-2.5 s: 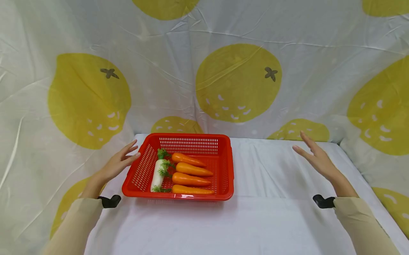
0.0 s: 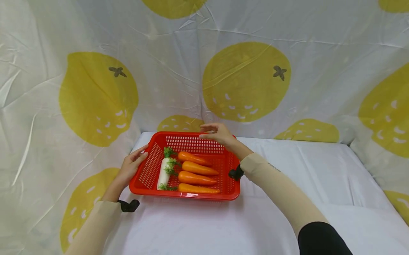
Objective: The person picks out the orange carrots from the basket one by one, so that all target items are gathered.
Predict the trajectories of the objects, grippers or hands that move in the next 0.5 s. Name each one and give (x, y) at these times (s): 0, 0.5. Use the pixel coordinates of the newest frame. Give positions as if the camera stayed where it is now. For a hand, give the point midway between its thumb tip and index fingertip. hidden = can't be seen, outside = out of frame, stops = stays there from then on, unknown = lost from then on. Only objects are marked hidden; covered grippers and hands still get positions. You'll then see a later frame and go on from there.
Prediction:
right hand: (196, 132) (188, 138)

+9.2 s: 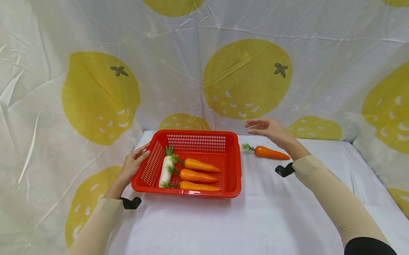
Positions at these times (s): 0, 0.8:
right hand: (243, 127) (210, 122)

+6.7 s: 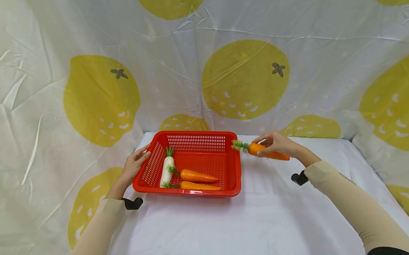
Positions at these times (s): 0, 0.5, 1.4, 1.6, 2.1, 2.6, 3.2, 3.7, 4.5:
orange carrot: (267, 152) (272, 160) (273, 166) stops
right hand: (252, 150) (257, 157) (258, 164) (258, 164) (258, 162) (259, 155) (255, 140) (245, 135) (222, 132)

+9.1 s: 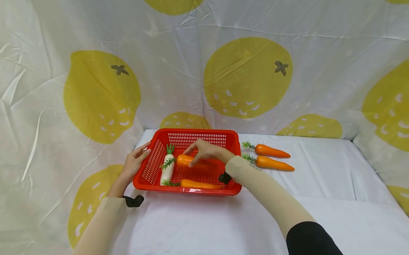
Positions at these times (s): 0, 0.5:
orange carrot: (196, 163) (208, 156)
right hand: (181, 162) (192, 154)

